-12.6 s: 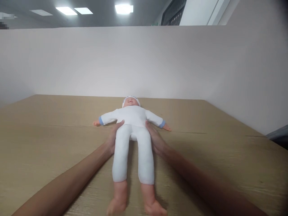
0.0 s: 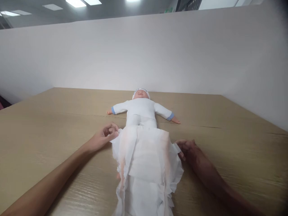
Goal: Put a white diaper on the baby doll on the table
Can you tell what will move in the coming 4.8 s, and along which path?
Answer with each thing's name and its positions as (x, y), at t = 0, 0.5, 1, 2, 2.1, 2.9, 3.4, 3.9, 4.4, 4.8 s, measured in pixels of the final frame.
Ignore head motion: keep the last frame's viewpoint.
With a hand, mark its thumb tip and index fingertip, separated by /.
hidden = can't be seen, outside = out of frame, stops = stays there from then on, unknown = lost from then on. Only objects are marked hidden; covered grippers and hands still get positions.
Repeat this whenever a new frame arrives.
baby doll in white outfit: (141, 116) (141, 116) (141, 116) (141, 116) (141, 116) (142, 113) (142, 104) (139, 104) (155, 99) (155, 103)
white diaper: (145, 174) (145, 181) (138, 189) outside outside outside (140, 183) (139, 166) (140, 158) (138, 155)
left hand: (118, 131)/(117, 133) (113, 120)/(116, 123) (129, 127)/(132, 123) (132, 168)/(151, 172) (132, 169)/(149, 176) (147, 164)/(163, 167) (159, 144)/(166, 136) (151, 123)/(160, 109) (155, 109)/(164, 97) (156, 111)/(165, 103)
right hand: (189, 139)/(175, 148) (180, 174)/(171, 171) (130, 214)/(123, 172) outside outside outside (132, 190)/(125, 160) (125, 152)/(129, 134) (127, 136)/(128, 124) unknown

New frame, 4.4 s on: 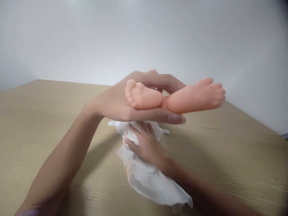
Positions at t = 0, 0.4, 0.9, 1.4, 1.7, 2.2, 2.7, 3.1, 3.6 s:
baby doll in white outfit: (162, 99) (163, 104) (160, 112) (154, 114) (150, 117) (145, 118) (144, 118) (146, 123) (152, 152)
white diaper: (142, 163) (140, 161) (137, 157) (144, 148) (144, 148) (144, 148) (144, 148) (142, 148) (152, 155)
left hand: (177, 119)/(190, 101) (181, 122)/(191, 110) (187, 142)/(200, 127) (174, 194)/(192, 186) (133, 180)/(146, 173) (125, 185)/(132, 170) (122, 185)/(135, 166) (125, 194)/(129, 170) outside

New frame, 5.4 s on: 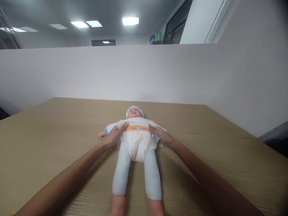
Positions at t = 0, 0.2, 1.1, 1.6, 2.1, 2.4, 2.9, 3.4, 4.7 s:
white diaper: (137, 142) (138, 143) (138, 144) (140, 146) (139, 146) (138, 146) (137, 148) stops
left hand: (129, 124)/(131, 128) (129, 124)/(129, 132) (126, 123)/(122, 130) (151, 131)/(150, 126) (150, 133)/(151, 126) (149, 134)/(151, 133) (151, 137)/(150, 135) (153, 143)/(150, 137) (153, 146)/(154, 140)
right hand: (148, 124)/(143, 129) (147, 124)/(142, 129) (148, 125)/(143, 131) (148, 125)/(146, 133) (151, 130)/(151, 126) (154, 133)/(153, 131) (154, 150)/(149, 139) (159, 140)/(157, 141) (155, 138)/(161, 146)

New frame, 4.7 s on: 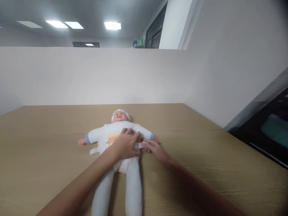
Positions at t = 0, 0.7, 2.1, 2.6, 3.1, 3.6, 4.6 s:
white diaper: (122, 157) (121, 155) (119, 155) (119, 153) (116, 154) stops
left hand: (139, 152)/(139, 144) (131, 143)/(135, 125) (124, 136)/(128, 124) (96, 145)/(98, 146) (97, 151)/(94, 153) (98, 145)/(98, 143) (106, 140)/(106, 138)
right hand: (140, 142)/(147, 150) (130, 134)/(134, 142) (132, 144)/(123, 139) (133, 145)/(124, 142) (111, 149)/(103, 147) (101, 157)/(106, 159) (107, 151)/(104, 136)

